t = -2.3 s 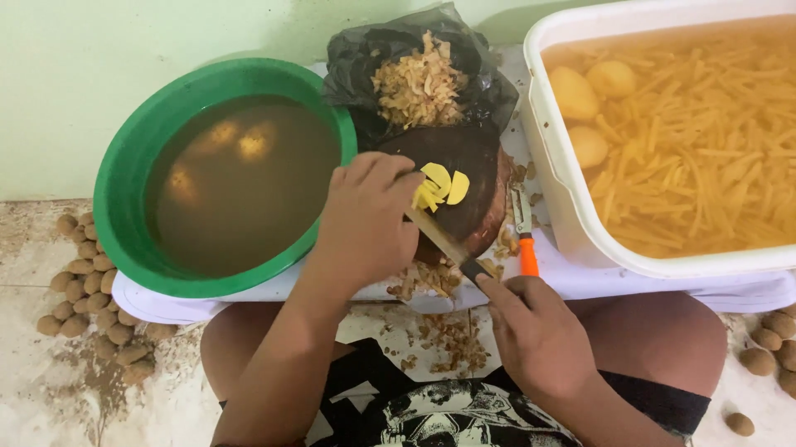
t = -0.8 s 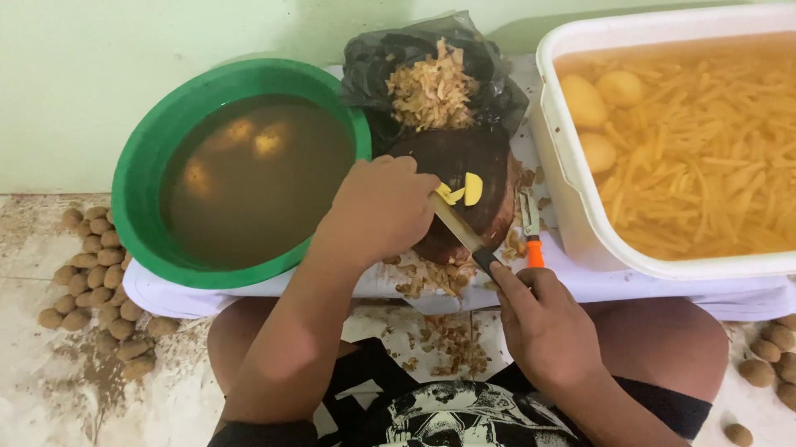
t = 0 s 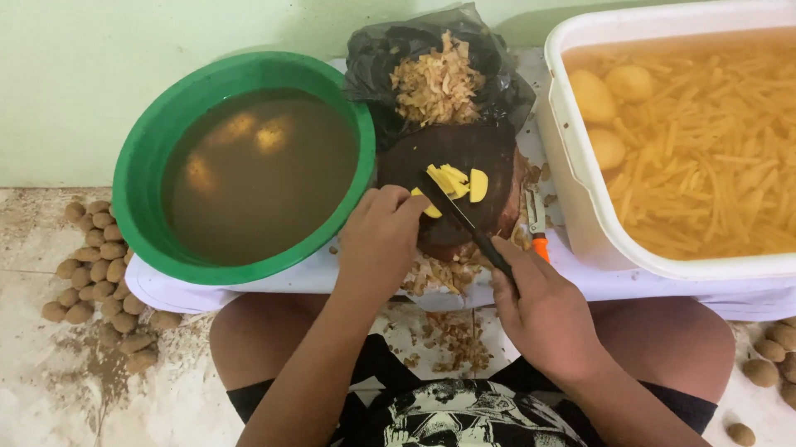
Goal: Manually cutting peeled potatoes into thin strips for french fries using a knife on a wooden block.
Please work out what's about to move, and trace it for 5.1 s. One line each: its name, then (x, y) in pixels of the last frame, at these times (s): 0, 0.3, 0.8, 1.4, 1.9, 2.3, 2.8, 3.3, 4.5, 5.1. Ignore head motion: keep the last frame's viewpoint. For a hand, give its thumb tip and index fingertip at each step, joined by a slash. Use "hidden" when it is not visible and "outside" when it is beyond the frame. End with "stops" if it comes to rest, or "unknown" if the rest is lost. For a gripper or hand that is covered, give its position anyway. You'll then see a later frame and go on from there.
black-handled kitchen knife: (473, 230) (465, 241) (465, 238) (463, 239) (457, 233) (455, 238) (456, 232) (453, 238) (467, 225) (462, 233)
left hand: (403, 208)/(423, 201) (424, 225)/(426, 206) (429, 215)/(426, 210) (427, 217)/(425, 209) (427, 217)/(422, 212) (424, 216)/(421, 215) (422, 215)/(421, 213) (420, 215)/(422, 214) (423, 221)/(423, 201) (440, 232)/(435, 180)
right hand: (498, 278)/(496, 240) (491, 291)/(488, 254) (488, 289)/(488, 249) (493, 292)/(483, 251) (479, 290)/(472, 244) (478, 290)/(471, 249) (478, 290)/(473, 244) (480, 289)/(475, 248) (493, 278)/(488, 237) (495, 284)/(481, 249)

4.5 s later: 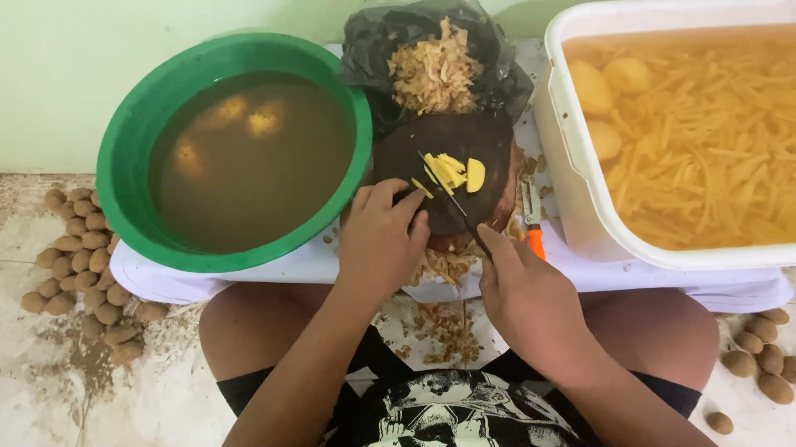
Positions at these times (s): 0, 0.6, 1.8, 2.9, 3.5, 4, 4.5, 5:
black-handled kitchen knife: (465, 216) (459, 225) (535, 206) (460, 235) (474, 225) (468, 229) (475, 234) (474, 237)
half-moon potato slice: (475, 175) (475, 175) (475, 175) (401, 187) (435, 196) stops
left hand: (421, 212)/(421, 192) (438, 223)/(434, 170) (451, 183)/(448, 167) (419, 206)/(397, 174) (448, 215)/(426, 186) (435, 207)/(429, 198) (433, 206)/(425, 204) (431, 210)/(423, 200)
right hand: (490, 270)/(486, 229) (492, 276)/(479, 241) (555, 267)/(559, 232) (478, 276)/(478, 238) (493, 276)/(494, 238) (487, 279)/(489, 242) (498, 285)/(499, 246) (502, 291)/(500, 252)

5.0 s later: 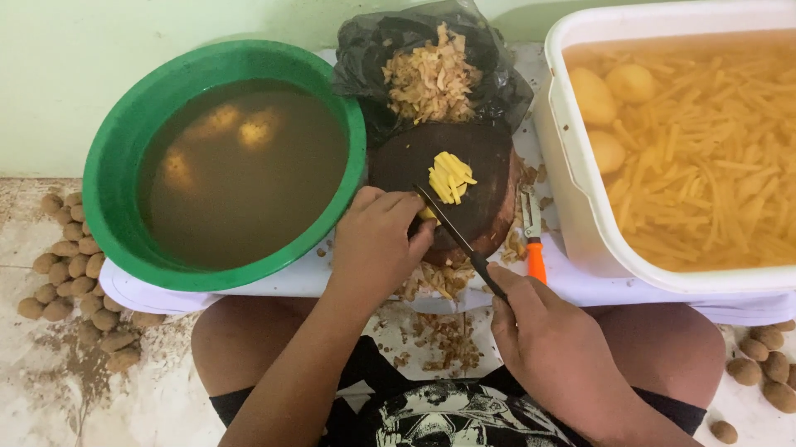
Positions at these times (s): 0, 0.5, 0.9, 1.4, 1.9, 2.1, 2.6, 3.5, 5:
black-handled kitchen knife: (470, 252) (464, 249) (458, 242) (459, 240) (463, 251) (472, 266) (460, 241) (472, 248) (467, 225)
left hand: (426, 223)/(417, 213) (420, 217)/(415, 221) (423, 216)/(418, 213) (424, 219)/(417, 214) (420, 218)/(416, 215) (421, 218)/(416, 215) (423, 217)/(420, 214) (423, 218)/(420, 210) (402, 218)/(427, 215)
right hand: (499, 308)/(497, 267) (493, 310)/(489, 263) (482, 300)/(478, 256) (484, 297)/(480, 255) (492, 313)/(485, 264) (500, 329)/(496, 286) (484, 290)/(482, 247) (498, 303)/(498, 261) (525, 290)/(480, 244)

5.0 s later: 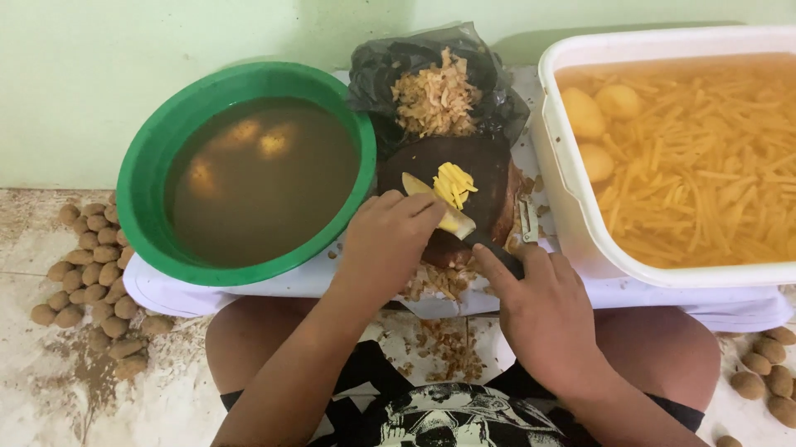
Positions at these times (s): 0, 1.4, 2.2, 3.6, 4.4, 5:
black-handled kitchen knife: (469, 231) (470, 245) (460, 245) (470, 248) (458, 251) (463, 242)
left hand: (409, 223)/(432, 220) (396, 236)/(421, 220) (394, 239)/(411, 240) (426, 225)/(422, 213) (426, 224)/(422, 219) (427, 231)/(417, 211)
right hand: (524, 292)/(481, 247) (494, 294)/(492, 252) (484, 291)/(477, 250) (492, 296)/(491, 254) (488, 301)/(478, 260) (499, 297)/(480, 256)

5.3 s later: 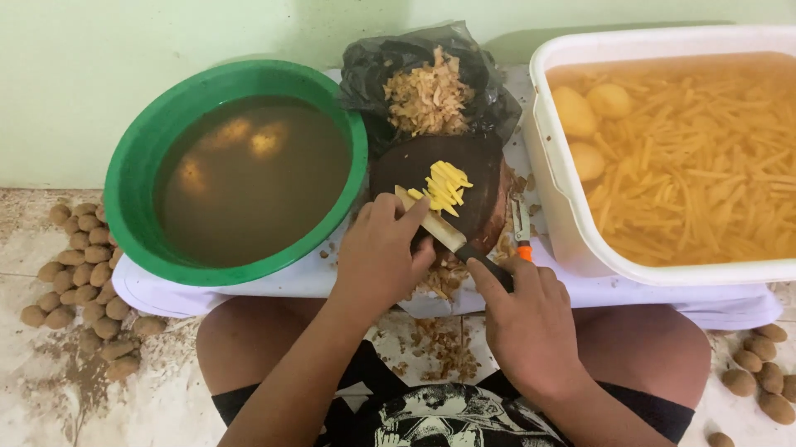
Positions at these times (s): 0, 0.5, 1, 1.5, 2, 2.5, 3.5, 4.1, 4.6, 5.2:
black-handled kitchen knife: (459, 243) (510, 217) (498, 217) (479, 226) (483, 217) (663, 191) (696, 204) (733, 167) (740, 163) (733, 163)
bunch of thin potato strips: (445, 187) (445, 187) (447, 185) (439, 188) (441, 177) (623, 119) hidden hidden hidden hidden
long potato strip: hidden hidden hidden hidden hidden (491, 270) (491, 270) (491, 270) (516, 240) (550, 198)
left hand: (424, 240)/(424, 201) (418, 237)/(408, 210) (430, 212)/(424, 192) (436, 212)/(430, 172) (439, 194)/(439, 156) (602, 143)/(624, 118) (623, 134)/(618, 139) (574, 176)/(574, 176) (460, 271)/(477, 270) (535, 207)/(545, 203)
right hand: (505, 303)/(476, 259) (539, 268)/(539, 240) (525, 255)/(525, 233) (512, 259)/(508, 238) (514, 268)/(513, 240) (697, 265)/(703, 229) (764, 261)/(756, 229) (785, 234)/(791, 201) (777, 230)/(779, 203) (770, 229)/(772, 201)

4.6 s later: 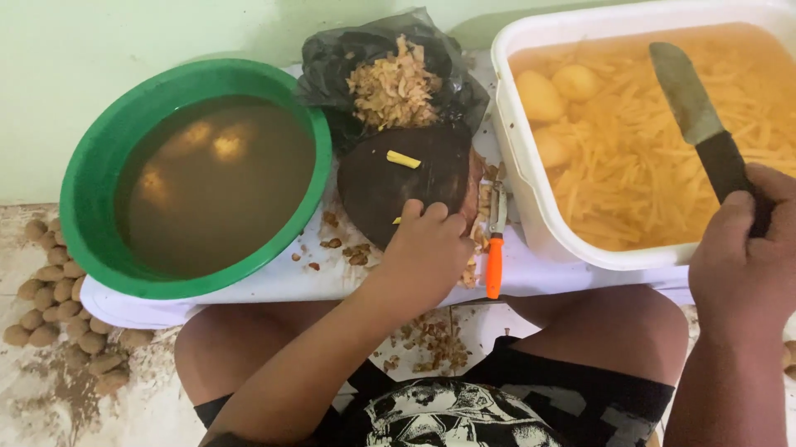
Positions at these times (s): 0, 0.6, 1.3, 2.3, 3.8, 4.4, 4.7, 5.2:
black-handled kitchen knife: (708, 134) (701, 134) (702, 133) (702, 136) (722, 132) (753, 117) (773, 112) (769, 56)
short thick potato strip: (403, 159) (403, 159) hidden (408, 172) (602, 129) hidden hidden hidden
long potato strip: (485, 227) (516, 182) (554, 93) hidden hidden hidden hidden hidden
left hand: (437, 261)/(454, 259) (503, 191)/(513, 187) (577, 100)/(569, 114) (392, 171)/(395, 182) (560, 132)/(584, 140) (568, 193)/(599, 123) (589, 170)/(603, 121) (635, 95)/(646, 83)
right hand: (746, 200)/(747, 172) (740, 200)/(741, 171) (743, 198)/(731, 165) (748, 197)/(742, 167) (762, 200)/(749, 167) (774, 199)/(779, 163) outside outside

